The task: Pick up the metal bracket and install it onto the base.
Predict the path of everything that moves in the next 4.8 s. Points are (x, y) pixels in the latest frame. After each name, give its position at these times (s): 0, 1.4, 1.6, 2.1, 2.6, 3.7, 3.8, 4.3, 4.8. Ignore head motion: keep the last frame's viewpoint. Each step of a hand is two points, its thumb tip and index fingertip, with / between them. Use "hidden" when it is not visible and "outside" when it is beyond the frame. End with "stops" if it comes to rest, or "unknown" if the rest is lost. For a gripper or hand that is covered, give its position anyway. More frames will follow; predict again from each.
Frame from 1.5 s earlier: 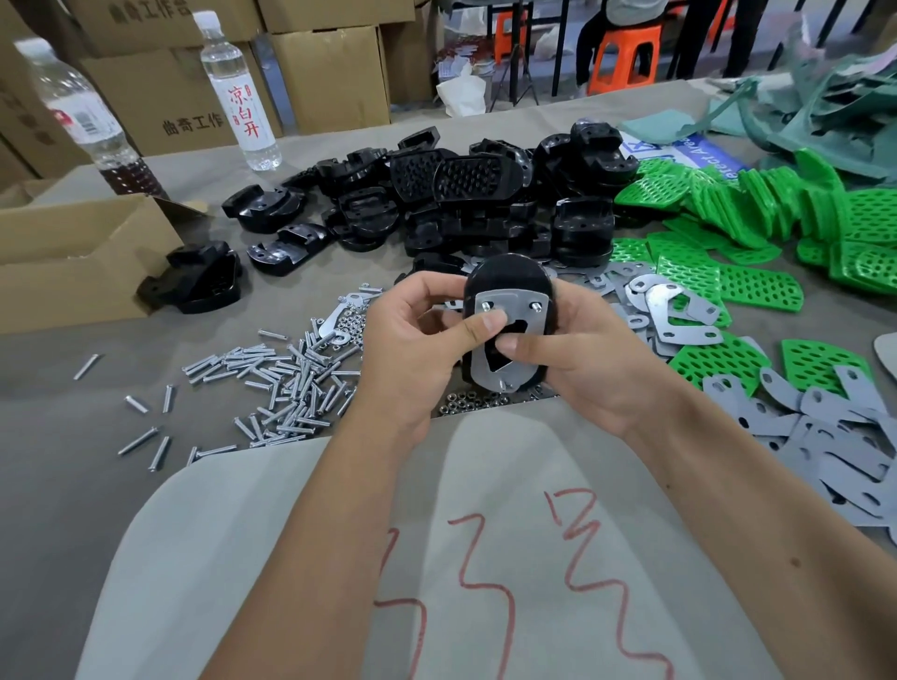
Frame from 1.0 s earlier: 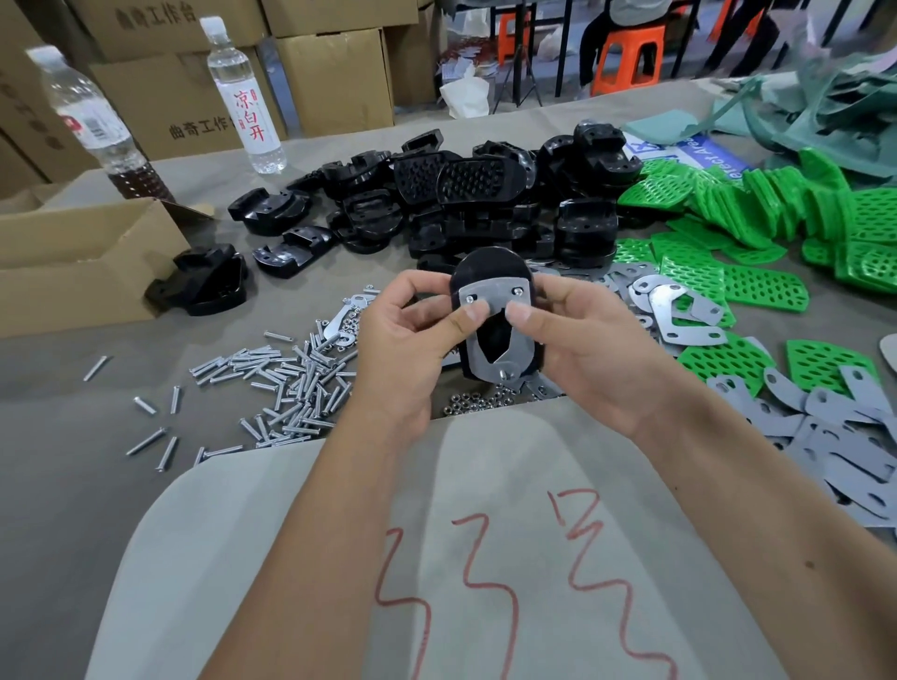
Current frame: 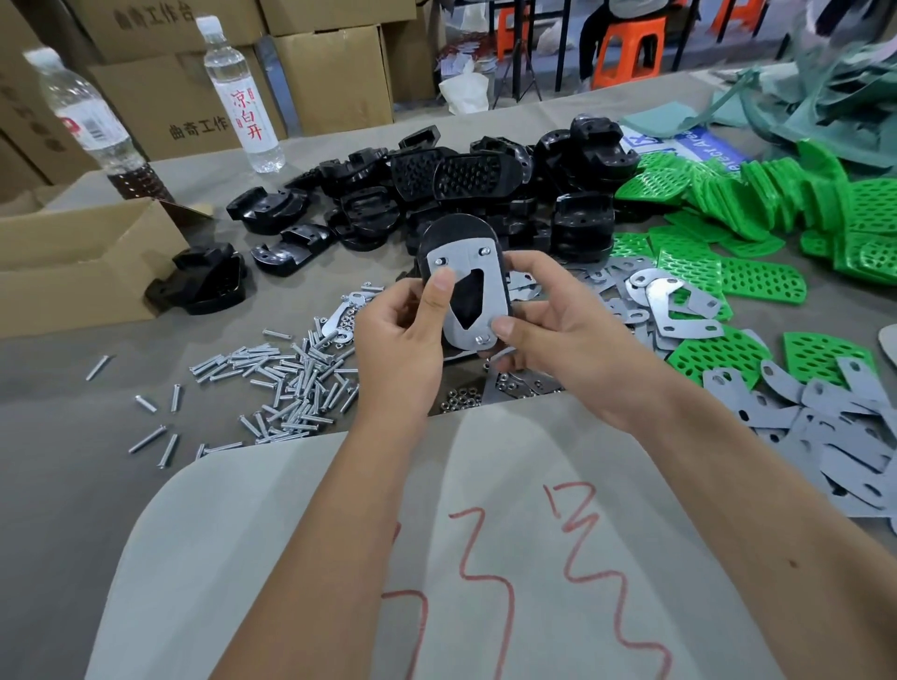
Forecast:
black base with metal bracket: (464, 283) (438, 271) (448, 271) (417, 271) (436, 276) (439, 276) (439, 277) (446, 273) (445, 269)
left hand: (447, 258)/(445, 305) (458, 304)/(451, 288) (464, 304)/(459, 292) (442, 290)/(433, 281) (455, 296)/(446, 292) (448, 293)/(452, 295) (448, 294)/(454, 296) (450, 294)/(457, 293) (450, 290)/(458, 290)
right hand: (494, 319)/(482, 269) (533, 345)/(534, 329) (528, 354)/(528, 336) (474, 361)/(483, 362) (478, 314)/(471, 305) (476, 308)/(469, 304) (473, 308)/(471, 309) (468, 310)/(468, 301) (469, 309)/(473, 299)

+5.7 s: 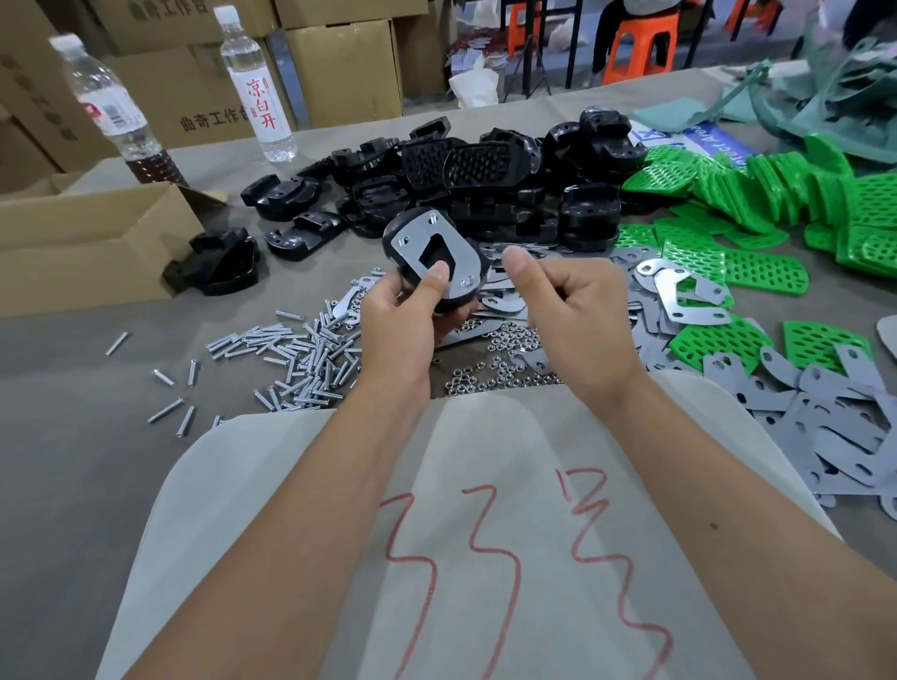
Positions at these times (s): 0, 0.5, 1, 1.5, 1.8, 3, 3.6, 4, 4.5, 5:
black base with metal bracket: (435, 258) (448, 262) (437, 265) (439, 264) (440, 259) (447, 253) (435, 250) (430, 262) (491, 294) (487, 305)
left hand: (443, 271)/(450, 270) (463, 268)/(463, 287) (453, 267)/(455, 278) (457, 269)/(457, 284) (446, 261)/(448, 281) (462, 277)/(463, 268) (449, 267)/(445, 264) (444, 282)/(412, 268) (471, 287)/(480, 285) (480, 284)/(467, 293)
right hand: (507, 249)/(548, 322) (480, 277)/(509, 310) (479, 290)/(499, 307) (481, 283)/(497, 304) (479, 292)/(494, 310) (483, 285)/(495, 292) (474, 278)/(514, 328) (480, 326)/(486, 328) (514, 270)/(519, 261) (502, 278)/(509, 273)

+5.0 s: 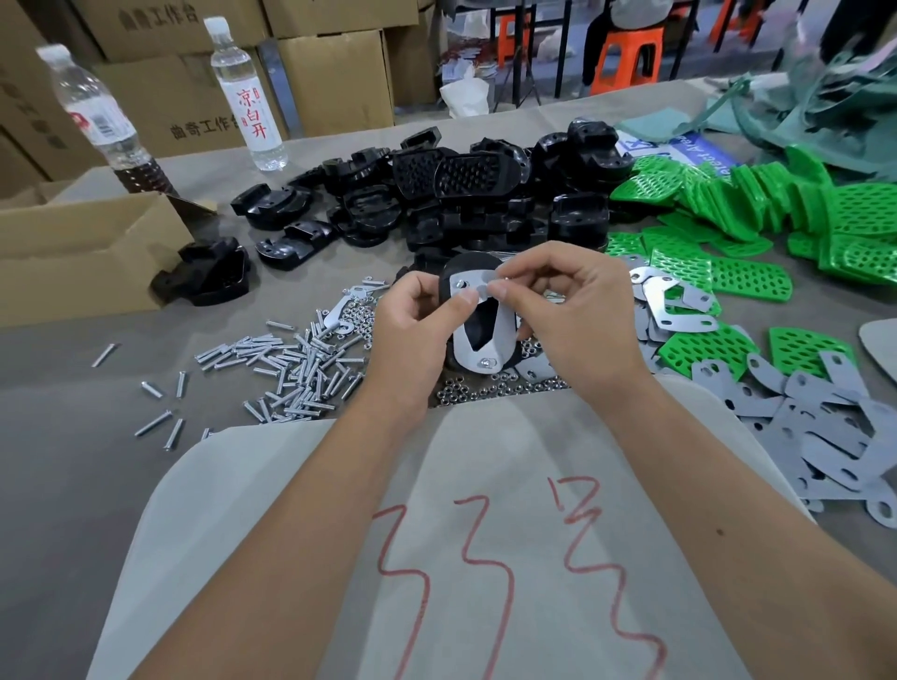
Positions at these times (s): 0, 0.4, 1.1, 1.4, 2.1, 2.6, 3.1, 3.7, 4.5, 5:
black base with metal bracket: (478, 314) (473, 314) (467, 313) (469, 312) (459, 308) (471, 317) (469, 321) (469, 312) (431, 290) (440, 297)
left hand: (472, 294)/(458, 303) (464, 297)/(456, 296) (457, 294)/(451, 294) (459, 295)/(452, 295) (449, 292)/(439, 301) (469, 289)/(452, 302) (466, 293)/(450, 307) (465, 288)/(453, 288) (424, 277)/(411, 280) (436, 294)/(427, 282)
right hand: (493, 288)/(499, 282) (488, 287)/(497, 284) (490, 288)/(485, 271) (480, 294)/(486, 267) (507, 255)/(533, 322) (493, 282)/(500, 283) (495, 286)/(508, 303) (492, 277)/(510, 288) (458, 379)/(470, 381) (467, 332)/(467, 327)

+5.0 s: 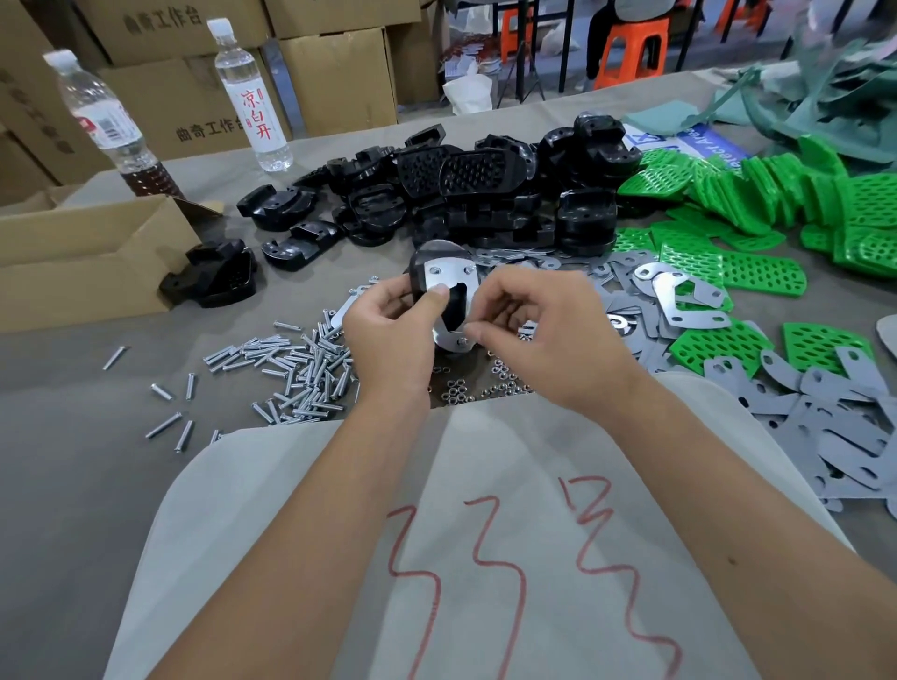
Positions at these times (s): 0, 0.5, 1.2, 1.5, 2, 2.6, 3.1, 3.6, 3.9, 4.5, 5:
black base with metal bracket: (447, 296) (500, 330) (497, 328) (494, 334) (494, 329) (496, 326) (494, 326) (504, 326) (504, 325) (499, 318) (497, 320)
left hand: (443, 293)/(434, 281) (499, 316)/(496, 296) (495, 317)/(496, 298) (493, 323)/(496, 305) (488, 316)/(493, 304) (488, 314)/(490, 300) (488, 314)/(488, 304) (494, 301)/(493, 299) (491, 301)/(488, 298) stops
right hand: (475, 331)/(475, 326) (492, 294)/(492, 279) (502, 294)/(497, 286) (503, 296)/(494, 288) (511, 275)/(517, 299) (520, 264)/(511, 279) (499, 286)/(494, 270) (508, 281)/(518, 289) (502, 270)/(512, 276) (506, 265)/(516, 288) (506, 265)/(519, 289)

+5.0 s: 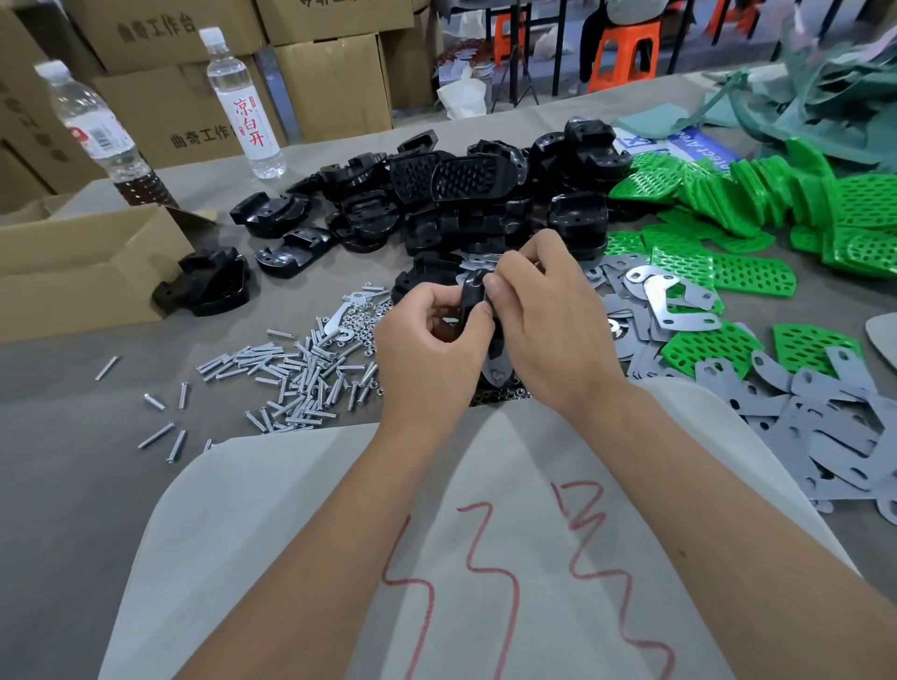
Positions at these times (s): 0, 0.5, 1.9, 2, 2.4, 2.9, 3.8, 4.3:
black base with metal bracket: (489, 325) (484, 326) (489, 317) (475, 300) (480, 297) (447, 291) (355, 282) outside
left hand: (483, 301)/(475, 303) (477, 301)/(471, 306) (470, 295)/(471, 297) (443, 288)/(448, 284) (455, 300)/(457, 284) (442, 290)/(441, 289) (372, 260)/(375, 277) (73, 338)/(76, 343)
right hand: (497, 270)/(511, 294) (496, 279)/(501, 296) (502, 266)/(507, 284) (504, 262)/(508, 259) (498, 289)/(484, 284) (455, 349)/(460, 287) (398, 318)/(403, 287) (138, 375)/(161, 304)

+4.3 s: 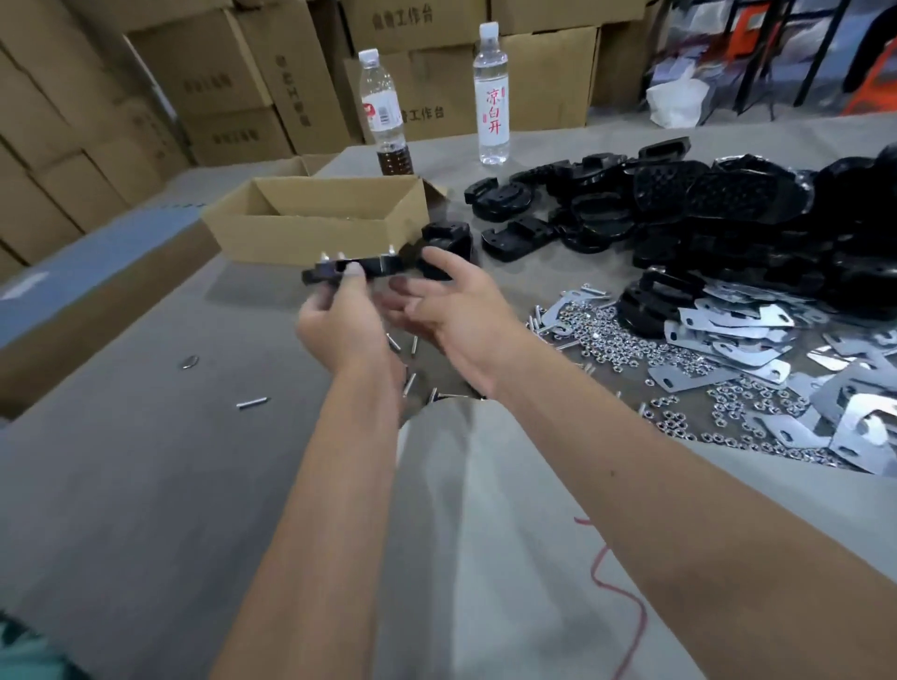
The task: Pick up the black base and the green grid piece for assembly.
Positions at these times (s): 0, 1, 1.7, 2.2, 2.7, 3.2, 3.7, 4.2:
black base with metal bracket: (357, 266) (327, 283) stops
black perforated base: (653, 306) (633, 299) (807, 272) outside outside outside (719, 323) (756, 321)
green grid piece: outside outside outside outside outside outside (835, 402) (840, 425)
left hand: (364, 277)/(367, 281) (561, 292)/(571, 283) (832, 270)/(790, 247) outside/(874, 335) (892, 298)/(876, 349) (844, 305)/(853, 330) (692, 325)/(698, 314) (703, 297)/(733, 313)
right hand: (408, 319)/(427, 264) (619, 307)/(633, 267) (873, 231)/(825, 311) outside/(890, 347) outside outside (862, 286)/(810, 313) (797, 309)/(787, 338)

